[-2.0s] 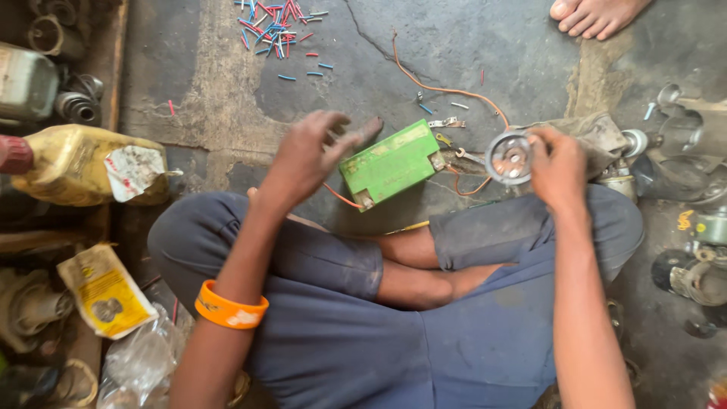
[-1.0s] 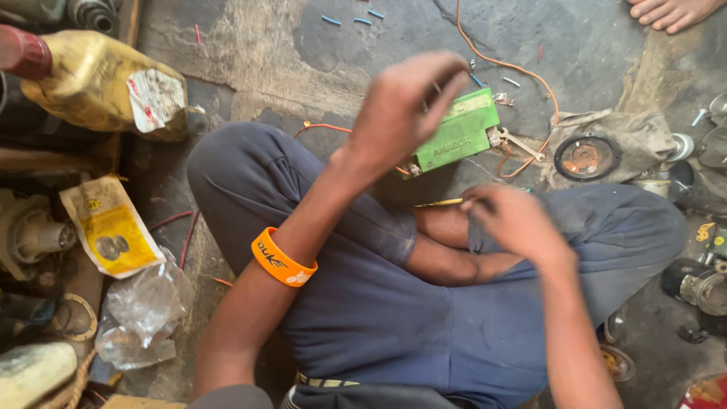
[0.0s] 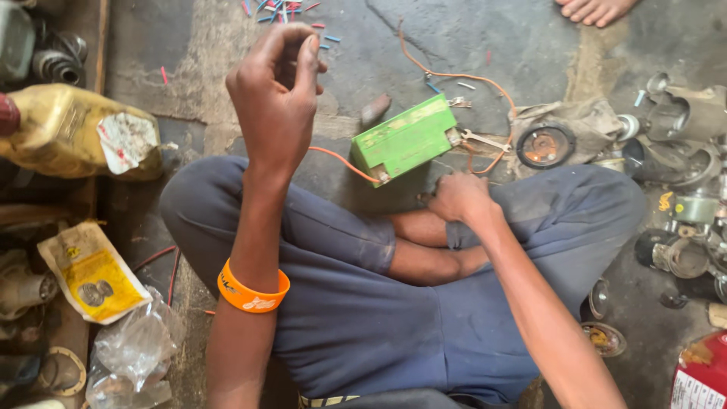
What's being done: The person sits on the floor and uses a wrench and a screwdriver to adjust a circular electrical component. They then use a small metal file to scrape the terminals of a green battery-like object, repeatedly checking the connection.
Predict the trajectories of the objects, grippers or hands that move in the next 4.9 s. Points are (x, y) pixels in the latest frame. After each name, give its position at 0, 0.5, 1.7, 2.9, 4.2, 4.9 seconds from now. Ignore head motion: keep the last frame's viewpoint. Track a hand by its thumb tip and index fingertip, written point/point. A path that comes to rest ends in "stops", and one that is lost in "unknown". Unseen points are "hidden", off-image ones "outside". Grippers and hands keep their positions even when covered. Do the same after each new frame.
gray-brown abrasive piece: (375, 109) (375, 109) hidden (460, 161) (434, 112) (446, 109)
left hand: (309, 38)/(313, 37) (316, 46)/(316, 44) (457, 46)/(464, 34) (449, 163)/(445, 159) (427, 122)/(453, 78) (424, 122)/(454, 85)
right hand: (418, 197)/(440, 193) (437, 212)/(434, 203) (575, 152)/(561, 161) (461, 179)/(456, 174) (423, 132)/(416, 155) (582, 96)/(563, 105)

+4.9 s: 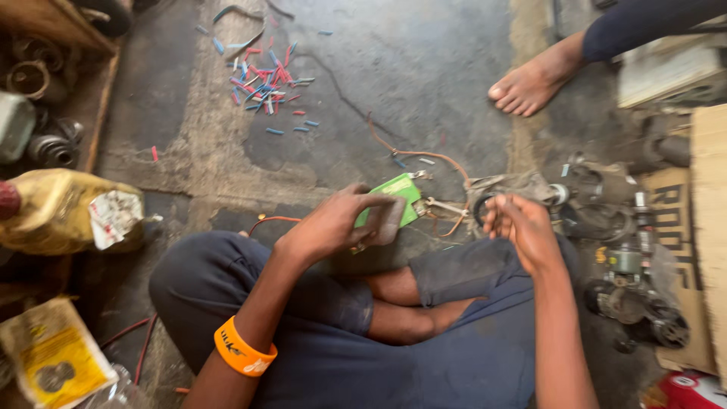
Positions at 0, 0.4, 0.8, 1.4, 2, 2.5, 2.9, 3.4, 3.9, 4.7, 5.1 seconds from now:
small metal contact strip: (420, 174) (422, 171) (430, 169) (376, 246) (360, 240) (355, 229) (359, 223) (372, 213) (367, 231) (367, 223) (362, 225)
left hand: (369, 230)/(392, 198) (375, 236)/(393, 197) (373, 238)/(390, 200) (382, 243)/(397, 200) (378, 233)/(408, 201) (374, 244)/(401, 206) (376, 242)/(399, 207) (375, 246)/(400, 208) stops
right hand: (501, 200)/(489, 206) (424, 179)/(420, 167) (428, 173)/(430, 168) (402, 238)/(400, 233) (397, 233)/(390, 245) (399, 231)/(400, 253) (400, 228)/(401, 251) (406, 226)/(405, 249) (394, 237)/(392, 258) stops

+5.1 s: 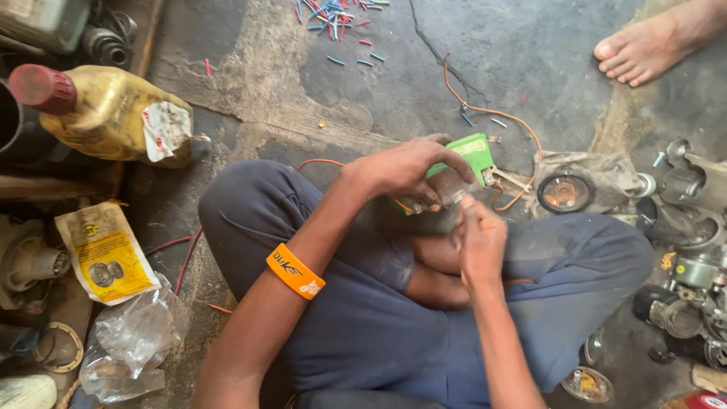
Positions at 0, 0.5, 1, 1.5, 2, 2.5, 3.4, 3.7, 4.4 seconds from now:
small metal contact strip: (459, 199) (550, 247) (573, 261) (456, 198) (448, 200) (478, 188) (445, 205) (460, 195) (444, 201)
left hand: (432, 212)/(473, 179) (431, 213)/(473, 180) (432, 209)/(473, 175) (428, 204)/(467, 173) (438, 210)/(479, 178) (431, 211)/(480, 179) (435, 216)/(487, 187) (440, 209)/(484, 182) (432, 211)/(481, 178)
right hand: (464, 203)/(456, 229) (576, 256)/(542, 242) (583, 274)/(579, 256) (456, 207)/(443, 209) (455, 204)/(447, 220) (474, 195)/(464, 215) (456, 207)/(448, 213) (459, 203)/(452, 222) (457, 202)/(451, 218)

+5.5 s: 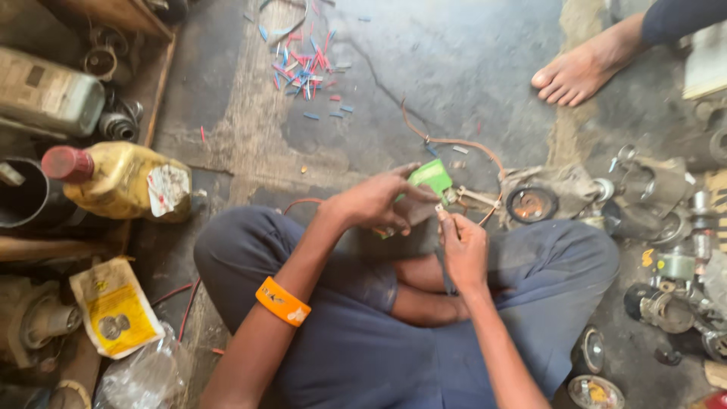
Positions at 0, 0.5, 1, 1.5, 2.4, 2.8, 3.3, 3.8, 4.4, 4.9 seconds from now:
gray-brown abrasive piece: (418, 208) (421, 204) (418, 200) (421, 198) (422, 201) (424, 200) (415, 202) (419, 192) stops
small metal contact strip: (442, 212) (418, 227) (442, 202) (418, 218) (429, 214) (421, 218) (432, 208) (607, 269) outside outside
left hand: (398, 230)/(440, 197) (405, 230)/(443, 193) (401, 230)/(441, 193) (401, 230)/(443, 193) (399, 228)/(444, 193) (401, 229)/(442, 189) (396, 230)/(439, 191) (417, 209)/(437, 184) stops
right hand: (435, 215)/(435, 240) (425, 223)/(418, 227) (440, 211)/(438, 235) (423, 223)/(420, 236) (439, 219)/(434, 231) (425, 223)/(422, 239) (427, 216)/(430, 242) (609, 267)/(602, 311) outside outside

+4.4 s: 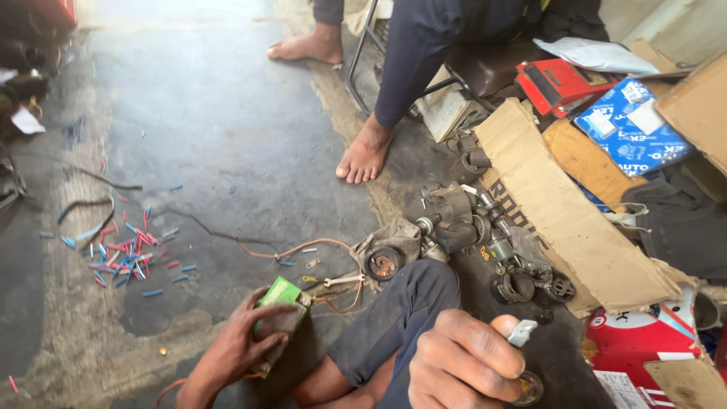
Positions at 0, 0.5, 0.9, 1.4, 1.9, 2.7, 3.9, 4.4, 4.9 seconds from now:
small metal contact strip: (520, 333) (554, 349) (575, 358) (613, 375) (655, 392) (650, 399) (312, 310) (311, 324) (315, 318)
left hand: (285, 339)/(293, 305) (287, 340)/(296, 305) (287, 340)/(296, 306) (286, 342)/(296, 306) (288, 343)/(298, 310) (290, 335)/(302, 303) (293, 347)/(303, 306) (294, 354)/(304, 306) (287, 348)/(305, 305)
right hand: (506, 322)/(523, 373) (544, 337)/(567, 400) (574, 344)/outside (613, 369)/outside (649, 383)/outside (659, 377)/outside (313, 322)/(317, 338) stops

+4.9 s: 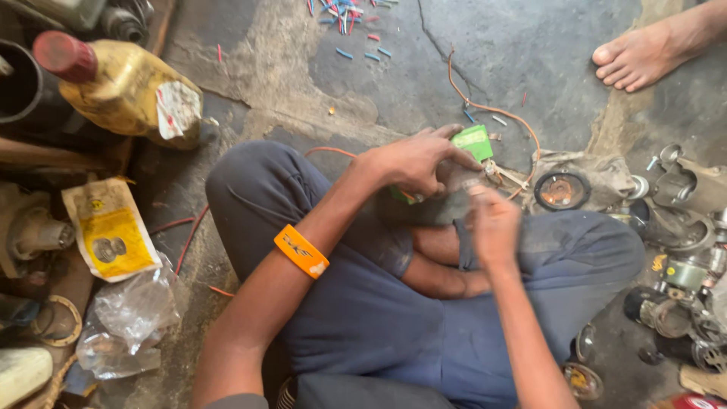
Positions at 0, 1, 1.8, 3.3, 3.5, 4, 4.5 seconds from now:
right hand: (470, 190)/(465, 209) (475, 188)/(471, 208) (463, 193)/(459, 212) (478, 200)/(480, 187) (473, 199)/(478, 182) (468, 194)/(460, 210) (471, 200)/(459, 207)

